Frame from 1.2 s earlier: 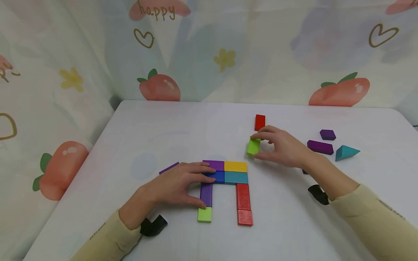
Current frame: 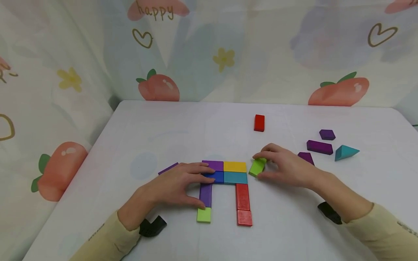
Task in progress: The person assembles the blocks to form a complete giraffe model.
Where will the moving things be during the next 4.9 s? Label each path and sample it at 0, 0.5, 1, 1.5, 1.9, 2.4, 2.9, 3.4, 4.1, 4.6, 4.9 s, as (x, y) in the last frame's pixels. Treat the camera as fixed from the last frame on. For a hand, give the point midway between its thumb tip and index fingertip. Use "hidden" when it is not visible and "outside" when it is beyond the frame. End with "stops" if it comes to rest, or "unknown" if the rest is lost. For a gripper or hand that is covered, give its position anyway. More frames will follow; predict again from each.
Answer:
red rectangular block: (259, 123) (259, 123) (259, 123) (259, 123) (259, 123) (258, 123) (262, 130) (261, 146) (262, 150) stops
right hand: (263, 168) (260, 171) (262, 161) (268, 128) (266, 122) (265, 124) (268, 132) (265, 148) stops

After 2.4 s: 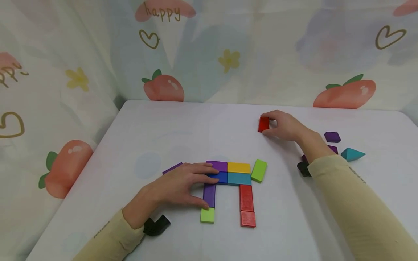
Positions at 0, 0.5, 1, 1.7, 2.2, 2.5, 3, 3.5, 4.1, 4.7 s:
red rectangular block: (263, 125) (267, 131) (266, 148) (266, 151) stops
dark purple rectangular block: (304, 158) (304, 158) (304, 158) (304, 158) (304, 158) (304, 158) (304, 158) (304, 158) (304, 158) (315, 166)
right hand: (269, 125) (272, 133) (269, 149) (270, 148) (270, 150) (269, 151) (273, 147) (298, 149) (310, 162) (317, 168)

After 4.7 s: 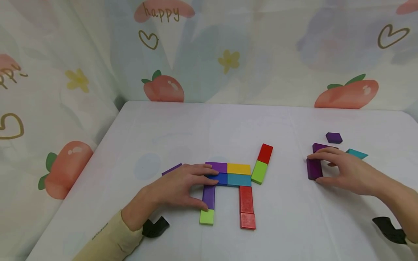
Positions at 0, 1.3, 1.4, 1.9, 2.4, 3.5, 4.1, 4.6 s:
dark purple rectangular block: (314, 168) (275, 136) (274, 136) (272, 136) stops
right hand: (318, 170) (280, 136) (279, 136) (280, 134) (278, 137) (288, 134) (319, 141) (328, 148)

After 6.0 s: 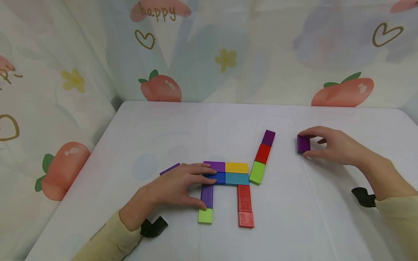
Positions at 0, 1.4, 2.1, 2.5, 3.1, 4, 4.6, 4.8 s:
dark purple rectangular block: (304, 144) (275, 124) stops
small purple square block: (333, 135) (333, 135) (333, 135) (333, 135) (333, 135) (330, 135) (306, 119) (294, 115)
right hand: (308, 145) (282, 121) (281, 123) (284, 121) (331, 122) (335, 136) (309, 120) (298, 115)

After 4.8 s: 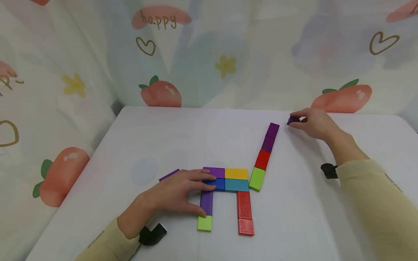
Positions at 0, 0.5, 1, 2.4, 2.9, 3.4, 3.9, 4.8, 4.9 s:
small purple square block: (293, 120) (281, 118) (278, 122) stops
teal triangular block: (350, 159) (350, 159) (350, 159) (350, 159) (350, 159) (336, 160) (308, 136) (290, 127) (289, 127)
right hand: (297, 121) (286, 118) (288, 120) (338, 135) (350, 159) (344, 157) (317, 136) (298, 126) (297, 125)

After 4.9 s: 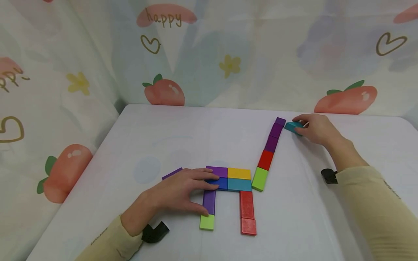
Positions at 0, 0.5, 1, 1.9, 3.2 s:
violet flat rectangular block: (172, 173) (172, 173) (172, 173) (173, 175) (191, 173)
left hand: (222, 201) (222, 200) (220, 196) (188, 175) (201, 174)
right hand: (301, 126) (301, 125) (300, 124) (248, 185) (247, 193)

